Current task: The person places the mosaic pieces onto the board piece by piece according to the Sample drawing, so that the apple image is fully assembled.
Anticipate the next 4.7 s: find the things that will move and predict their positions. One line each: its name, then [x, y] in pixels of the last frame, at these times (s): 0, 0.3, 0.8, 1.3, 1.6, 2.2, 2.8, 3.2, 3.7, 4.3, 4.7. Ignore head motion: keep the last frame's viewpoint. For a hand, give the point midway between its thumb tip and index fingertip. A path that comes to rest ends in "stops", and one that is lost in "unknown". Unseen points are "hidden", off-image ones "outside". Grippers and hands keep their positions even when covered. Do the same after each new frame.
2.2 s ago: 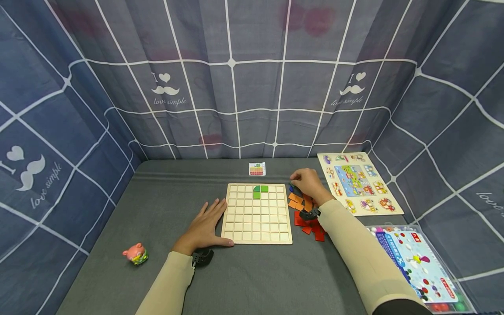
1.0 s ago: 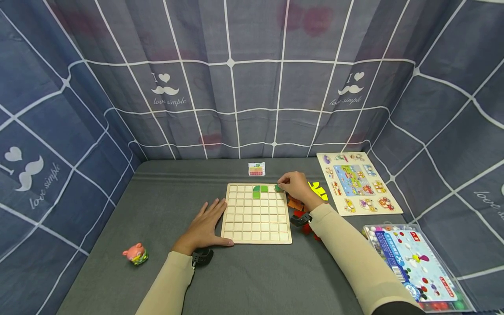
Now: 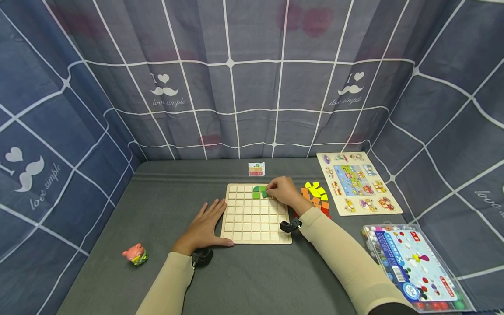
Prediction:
right hand: [264, 193] [263, 193] [263, 195] [262, 194] [262, 194] [264, 194] [278, 185] [289, 182] [286, 186] stops

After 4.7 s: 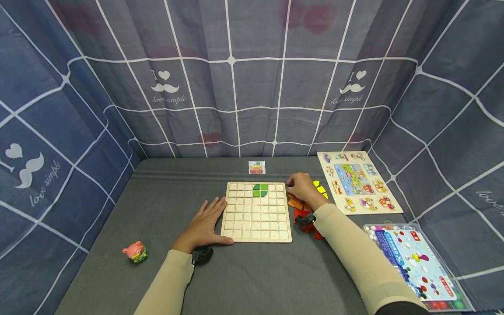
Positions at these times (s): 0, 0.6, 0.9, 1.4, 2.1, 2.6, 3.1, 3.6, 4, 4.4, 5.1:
blue mosaic piece: hidden hidden [284, 184] [269, 187] [257, 190] [248, 194] stops
right hand: [287, 188] [286, 186] [282, 185] [267, 188] [254, 193] [245, 197] [244, 196] [245, 197] [245, 197] [245, 197] [272, 189]

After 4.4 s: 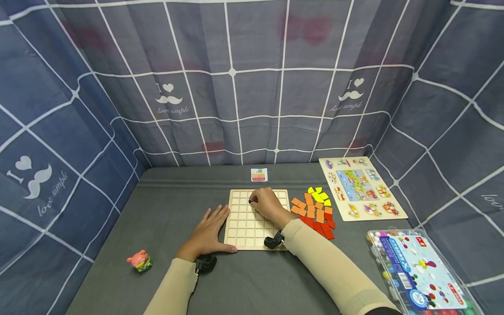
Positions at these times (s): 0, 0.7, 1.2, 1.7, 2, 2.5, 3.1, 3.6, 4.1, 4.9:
yellow mosaic piece: [310, 190] [310, 190] [310, 190] [310, 190] [310, 190] [308, 191] [307, 191] [305, 190] [299, 191] [284, 192]
right hand: [248, 204] [274, 195] [300, 190] [314, 190] [310, 190] [308, 190] [308, 191] [306, 189] [299, 190] [285, 191]

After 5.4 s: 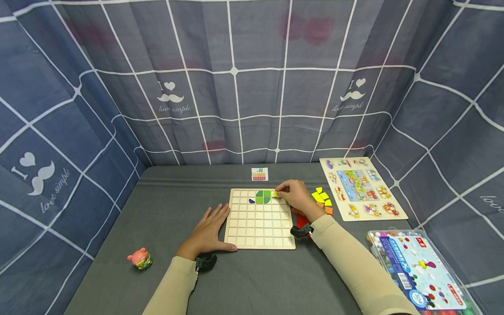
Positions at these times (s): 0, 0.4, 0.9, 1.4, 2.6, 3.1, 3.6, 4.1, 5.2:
yellow mosaic piece: [275, 194] [267, 198] [253, 206] [243, 210] [235, 207] stops
right hand: [275, 194] [266, 198] [252, 205] [241, 209] [233, 205] [232, 206] [236, 206] [271, 192] [323, 194]

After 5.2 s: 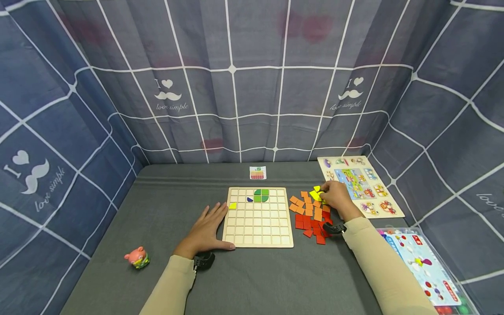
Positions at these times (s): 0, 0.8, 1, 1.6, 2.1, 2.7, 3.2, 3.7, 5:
yellow mosaic piece: [321, 194] [320, 195] [320, 194] [314, 191] [296, 193] [281, 195] [265, 200] [247, 206] [241, 206]
right hand: [321, 193] [321, 200] [318, 197] [312, 190] [294, 194] [277, 198] [260, 203] [244, 207] [239, 206]

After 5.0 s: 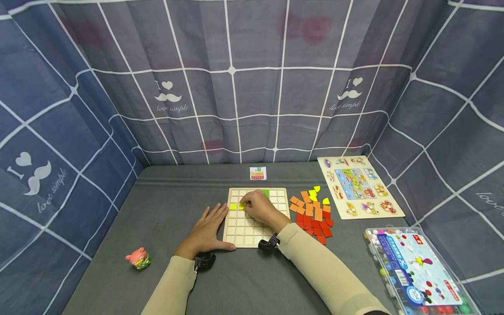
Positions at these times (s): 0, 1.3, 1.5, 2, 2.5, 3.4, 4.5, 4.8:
yellow mosaic piece: [317, 188] [317, 188] [316, 188] [316, 188] [315, 188] [314, 188] [280, 195] [270, 200]
right hand: [240, 207] [287, 188] [303, 185] [315, 187] [316, 189] [313, 188] [277, 196] [267, 200]

